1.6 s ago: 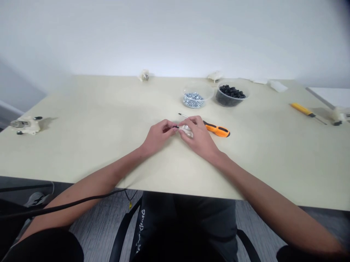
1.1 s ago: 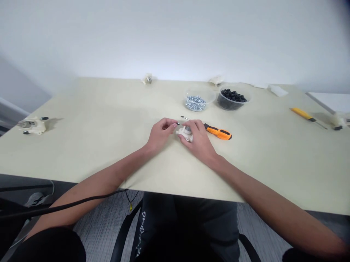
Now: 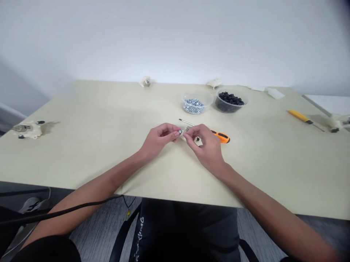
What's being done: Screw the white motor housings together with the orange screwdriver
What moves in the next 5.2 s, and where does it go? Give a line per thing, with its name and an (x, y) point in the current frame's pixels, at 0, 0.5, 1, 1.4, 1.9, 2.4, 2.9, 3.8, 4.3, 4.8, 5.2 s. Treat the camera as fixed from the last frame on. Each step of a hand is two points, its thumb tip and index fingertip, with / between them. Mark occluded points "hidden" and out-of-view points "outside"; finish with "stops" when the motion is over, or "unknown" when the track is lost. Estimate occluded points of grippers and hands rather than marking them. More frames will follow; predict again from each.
black rubber foot with screw: (180, 132) (181, 134) (181, 134) (181, 135) (181, 137) (183, 136) (181, 140) stops
left hand: (180, 133)/(179, 132) (181, 136)/(178, 134) (180, 136)/(179, 135) (178, 137)/(177, 136) (180, 139)/(178, 139) (180, 139)/(179, 137) (177, 143)/(178, 142) (180, 147)/(182, 146) (180, 147)/(182, 143) (178, 146)/(182, 144) (179, 149)/(182, 150)
right hand: (186, 137)/(186, 137) (183, 137)/(185, 137) (183, 138)/(185, 137) (183, 138)/(184, 137) (184, 140)/(185, 139) (184, 141)/(186, 140) (185, 144)/(185, 143) (187, 147)/(186, 148) (187, 147)/(185, 147) (187, 147)/(185, 146) (186, 150)/(185, 146)

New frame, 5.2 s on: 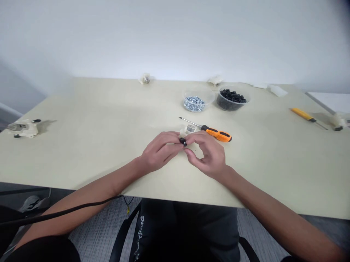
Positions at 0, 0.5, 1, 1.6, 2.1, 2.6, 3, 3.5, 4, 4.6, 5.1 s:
black rubber foot with screw: (183, 141) (182, 139) (182, 140) (183, 141) (182, 140) (182, 140) (184, 137) (181, 136) (178, 139) (175, 143) (182, 135)
left hand: (180, 149)/(183, 149) (179, 146)/(182, 151) (180, 146)/(179, 152) (180, 145)/(174, 155) (179, 145)/(174, 154) (179, 146)/(174, 154) (180, 144)/(181, 149) (179, 134)/(177, 138) (176, 135)/(170, 142) (172, 132)/(172, 134) (179, 139)/(180, 134)
right hand: (187, 149)/(187, 146) (187, 148)/(183, 147) (187, 149)/(185, 149) (187, 149)/(186, 150) (186, 150)/(185, 145) (185, 147)/(187, 147) (186, 143)/(188, 141) (183, 142)/(184, 142) (178, 148)/(178, 149) (180, 147)/(179, 147) (185, 139)/(190, 136)

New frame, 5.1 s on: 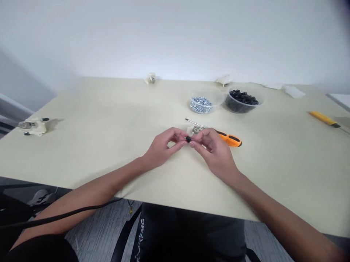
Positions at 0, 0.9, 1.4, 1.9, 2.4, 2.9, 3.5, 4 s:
white motor housing: (195, 131) (195, 131) (195, 131) (195, 131) (194, 134) (193, 136) (192, 139) (193, 140)
black rubber foot with screw: (188, 139) (184, 142) (185, 142) (185, 141) (178, 133) (179, 135) (180, 133) (180, 137)
left hand: (185, 142)/(186, 137) (184, 145)/(184, 142) (184, 147)/(184, 141) (185, 146)/(190, 140) (181, 135)/(180, 133) (182, 137)/(183, 136) (178, 133)/(183, 133) (180, 137)/(183, 138)
right hand: (191, 143)/(196, 140) (189, 145)/(191, 142) (192, 147)/(192, 146) (191, 144)/(192, 143) (193, 143)/(193, 123) (192, 141)/(192, 128) (194, 137)/(191, 131) (194, 138)/(190, 132)

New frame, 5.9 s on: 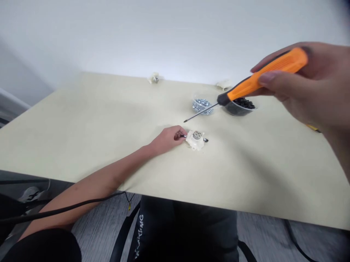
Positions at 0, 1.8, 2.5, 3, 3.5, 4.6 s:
white motor housing: (196, 140) (196, 140) (196, 139) (195, 140) (195, 138) (193, 131)
black rubber foot with screw: (182, 135) (182, 136) (182, 136) (182, 135) (182, 135) (186, 121)
orange and black screwdriver: (260, 79) hidden (234, 104) (228, 101) (220, 96) (250, 127)
left hand: (184, 139)/(186, 136) (184, 139)/(185, 136) (184, 139)/(185, 136) (184, 139)/(185, 136) (184, 139)/(184, 135) (188, 123)/(188, 122)

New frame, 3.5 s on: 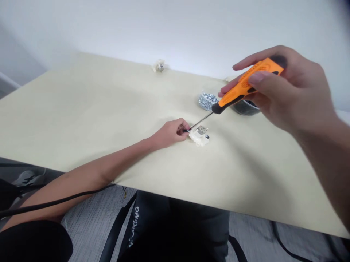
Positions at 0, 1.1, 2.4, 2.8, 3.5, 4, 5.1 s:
white motor housing: (200, 135) (198, 128) (196, 127) stops
black rubber foot with screw: (185, 130) (191, 115) (198, 112) (199, 116) (195, 115) stops
orange and black screwdriver: (246, 86) (265, 127) (270, 133) (281, 129) (277, 120) (267, 113) (267, 111)
left hand: (187, 135)/(188, 131) (193, 118)/(193, 117) (198, 110)/(199, 113) (199, 115)/(200, 117) (197, 116)/(195, 118) stops
right hand: (246, 77)/(242, 70) (223, 116)/(221, 120) (228, 117)/(225, 121) (232, 117)/(229, 121) (249, 112)/(235, 111) (260, 106)/(251, 110) (270, 105)/(269, 108)

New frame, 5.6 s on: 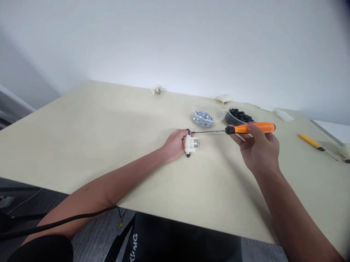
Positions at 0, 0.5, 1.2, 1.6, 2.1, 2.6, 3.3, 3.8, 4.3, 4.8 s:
black rubber foot with screw: (188, 132) (189, 132) (189, 131) (188, 131) (186, 131) (186, 131) (186, 131) (185, 129) (198, 130) (192, 127)
orange and black screwdriver: (249, 129) (248, 129) (249, 129) (248, 129) (246, 129) (245, 130) (247, 132) (247, 132) (256, 147) (248, 147)
left hand: (190, 132)/(190, 133) (190, 132)/(191, 133) (190, 132)/(192, 133) (189, 132)/(190, 132) (187, 129)/(188, 132) (186, 128)/(186, 130) (189, 133)/(187, 130) (192, 141)/(192, 131) (199, 139)/(200, 133) (192, 123)/(192, 127)
right hand: (249, 125)/(250, 126) (248, 125)/(249, 126) (248, 124)/(249, 127) (247, 125)/(249, 127) (244, 127)/(254, 123) (243, 127)/(253, 123) (250, 132)/(253, 128) (250, 131)/(254, 128) (263, 146)/(267, 144) (255, 146)/(258, 144)

